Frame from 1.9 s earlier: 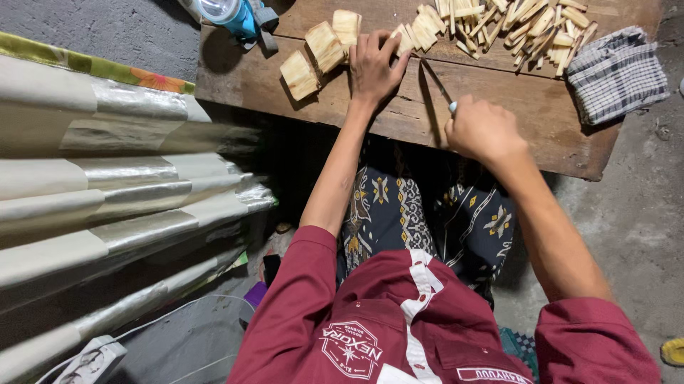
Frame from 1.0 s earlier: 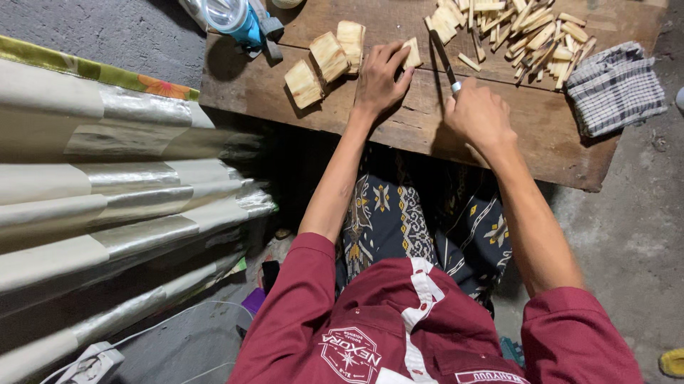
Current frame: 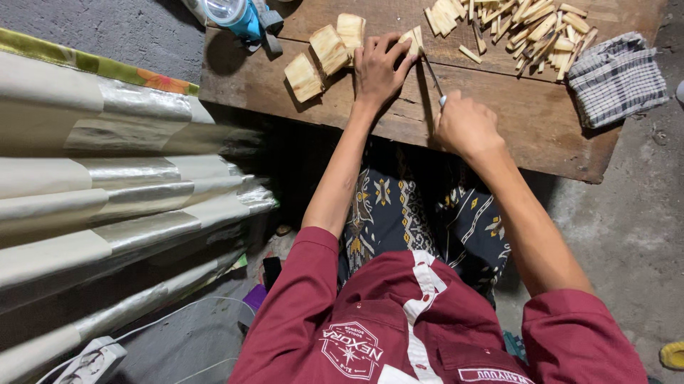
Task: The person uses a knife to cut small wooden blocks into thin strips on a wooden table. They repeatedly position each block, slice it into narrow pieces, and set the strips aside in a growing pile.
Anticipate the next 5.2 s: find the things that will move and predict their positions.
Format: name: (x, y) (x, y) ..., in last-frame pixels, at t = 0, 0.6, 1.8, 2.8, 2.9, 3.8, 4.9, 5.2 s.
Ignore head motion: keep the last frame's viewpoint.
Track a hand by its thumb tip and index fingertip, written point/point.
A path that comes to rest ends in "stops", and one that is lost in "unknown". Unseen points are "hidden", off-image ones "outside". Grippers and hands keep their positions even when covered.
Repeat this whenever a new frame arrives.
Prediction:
knife with wooden handle: (437, 87) (439, 90) (443, 82) (479, 107) (479, 107) (479, 107) (485, 92) (526, 62)
pile of thin wooden strips: (529, 31) (529, 31) (529, 31) outside outside (519, 12) (546, 30) (546, 30)
left hand: (414, 59)/(406, 45) (406, 48)/(393, 36) (420, 60)/(415, 44) (481, 22)/outside (489, 21)/outside (438, 60)/(471, 5) (445, 71)/(439, 47) (482, 27)/(476, 28)
right hand: (443, 108)/(455, 107) (442, 115)/(459, 109) (447, 105)/(463, 101) (531, 30)/(548, 15) (545, 5)/outside (487, 34)/outside (496, 104)/(501, 93) (536, 75)/(538, 67)

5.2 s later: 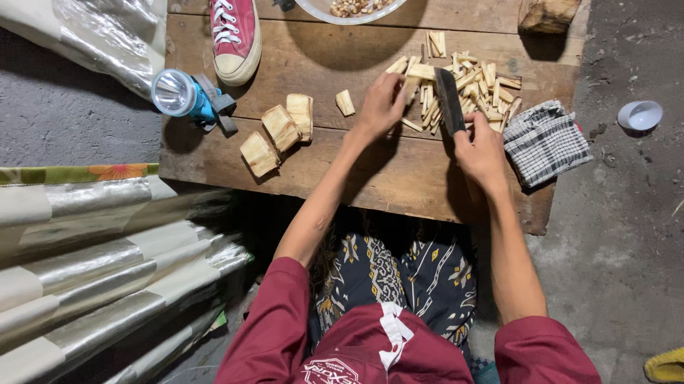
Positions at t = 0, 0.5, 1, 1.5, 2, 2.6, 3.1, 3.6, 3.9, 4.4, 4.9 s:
knife with wooden handle: (454, 115) (502, 102) (479, 92) (433, 117) (404, 119) (391, 111) (386, 112) (389, 122) (399, 133) (395, 124) (391, 122)
small pale wooden block: (345, 102) (345, 102) (345, 102) (365, 98) (373, 96) (376, 89) stops
left hand: (409, 87)/(406, 86) (434, 76)/(417, 48) (428, 74)/(428, 56) (367, 101)/(363, 80) (372, 110)/(372, 92) (377, 103)/(373, 86) stops
right hand: (461, 131)/(463, 121) (492, 122)/(501, 114) (471, 118)/(481, 103) (429, 135)/(437, 123) (401, 147)/(406, 112) (387, 134)/(398, 113) (385, 134)/(389, 99) (390, 150)/(388, 110) (400, 165)/(399, 126) (395, 151)/(394, 114) (392, 150)/(391, 110)

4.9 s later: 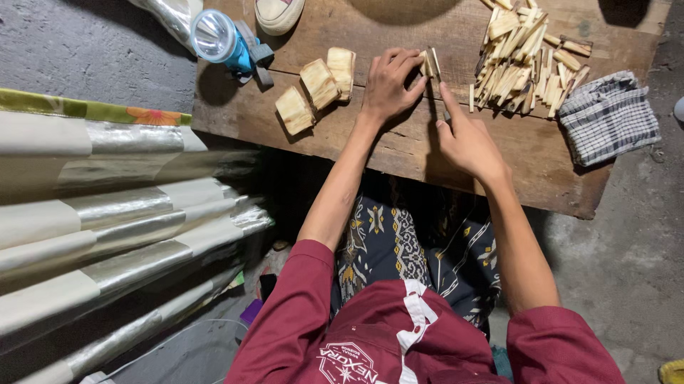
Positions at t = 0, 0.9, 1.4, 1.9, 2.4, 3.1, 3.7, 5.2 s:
knife with wooden handle: (440, 96) (439, 103) (449, 112) (433, 83) (431, 90) (456, 123) (427, 93) (459, 120)
left hand: (425, 78)/(421, 58) (423, 77)/(421, 60) (424, 75)/(418, 58) (419, 72)/(416, 61) (419, 71)/(416, 60) (418, 69)/(415, 61) (417, 70)/(416, 61) (428, 71)/(433, 47)
right hand: (441, 125)/(445, 82) (441, 133)/(442, 90) (449, 146)/(454, 103) (432, 110)/(435, 66) (434, 116)/(435, 75) (457, 153)/(461, 108) (430, 120)/(432, 75) (458, 147)/(460, 102)

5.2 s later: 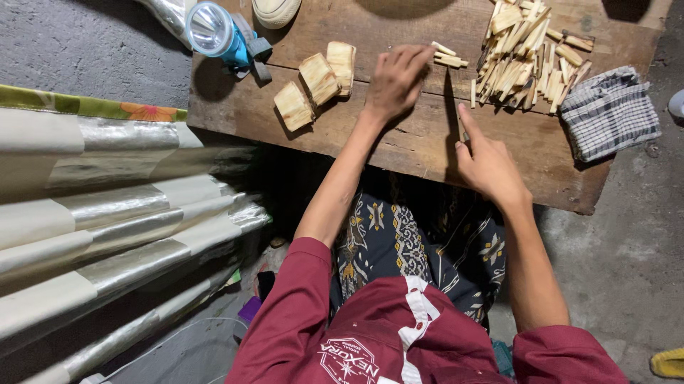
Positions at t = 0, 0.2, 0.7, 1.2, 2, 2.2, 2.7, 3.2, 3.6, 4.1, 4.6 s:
knife with wooden handle: (460, 119) (460, 109) (444, 100) (465, 99) (443, 94) (430, 81) (395, 101) (432, 96) (458, 85) (447, 69) (445, 81)
pale wooden block with bark edge: (341, 64) (341, 64) (350, 54) (353, 52) (411, 47) (389, 46) (389, 46) (405, 38) (426, 48) stops
pale flat wooden block: hidden hidden hidden hidden (393, 56) (376, 69) (335, 48) (350, 48) (362, 47) stops
left hand: (427, 69)/(433, 45) (420, 84)/(435, 58) (354, 59)/(340, 30) (356, 54)/(345, 19) (378, 27)/(381, 7) (353, 36)/(363, 13) (305, 31)/(313, 11) (376, 43)/(384, 25) (423, 68)/(429, 40) stops
right hand: (459, 146)/(461, 101) (467, 154)/(462, 106) (446, 129)/(450, 91) (459, 128)/(473, 92) (435, 120)/(450, 81) (422, 104)/(439, 67) (395, 121)/(401, 84) (428, 120)/(440, 106) (453, 110)/(464, 90) (444, 92)/(460, 92) (440, 107)/(457, 103)

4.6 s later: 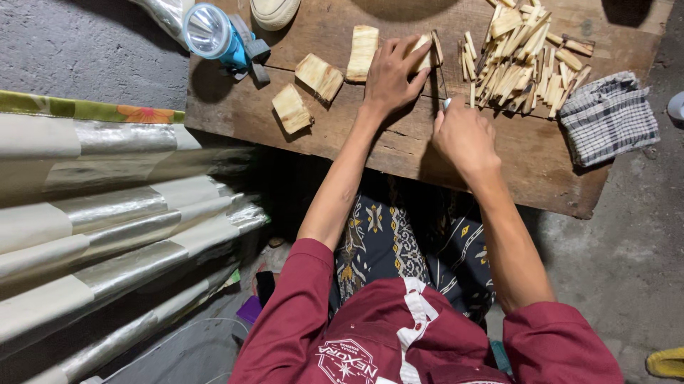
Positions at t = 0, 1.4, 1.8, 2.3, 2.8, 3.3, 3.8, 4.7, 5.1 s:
knife with wooden handle: (445, 87) (454, 103) (442, 76) (443, 88) (459, 131) (464, 106) (441, 79) (463, 132) (467, 111)
left hand: (426, 71)/(428, 43) (429, 76)/(423, 48) (424, 78)/(422, 52) (423, 75)/(421, 50) (424, 72)/(419, 47) (427, 78)/(420, 52) (423, 79)/(420, 57) (423, 72)/(415, 52) (426, 77)/(421, 58)
right hand: (439, 115)/(457, 110) (455, 128)/(469, 127) (440, 100)/(457, 99) (442, 114)/(459, 109) (459, 155)/(475, 152) (461, 131)/(476, 133) (438, 103)/(457, 100) (465, 156)/(481, 154) (466, 136)/(482, 134)

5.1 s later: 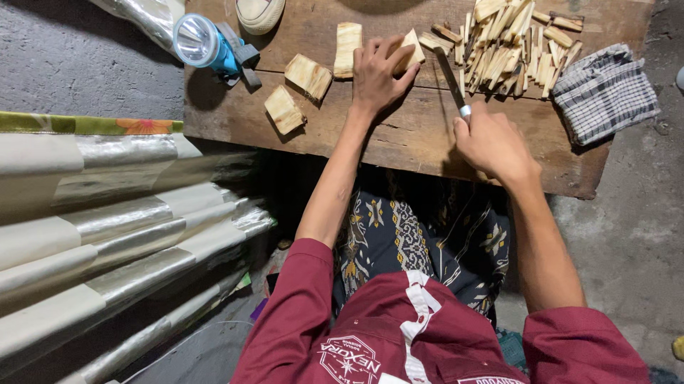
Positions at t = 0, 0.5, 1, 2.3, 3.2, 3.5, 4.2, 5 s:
knife with wooden handle: (457, 96) (428, 68) (434, 91) (428, 72) (458, 106) (424, 72) (432, 91) (439, 89)
pale wooden block with bark edge: (409, 50) (406, 52) (405, 51) (407, 56) (405, 56) (403, 57) (401, 53) (394, 54)
left hand: (417, 68)/(410, 49) (413, 69)/(406, 50) (412, 68)/(407, 49) (413, 72)/(406, 51) (410, 71)/(402, 49) (407, 70)/(400, 45) (406, 69)/(398, 46) (402, 63)/(389, 47)
right hand: (459, 120)/(475, 118) (429, 90)/(447, 88) (436, 114)/(452, 107) (431, 93)/(447, 93) (459, 130)/(478, 129) (426, 96)/(444, 91) (434, 114)/(452, 106) (443, 111)/(461, 106)

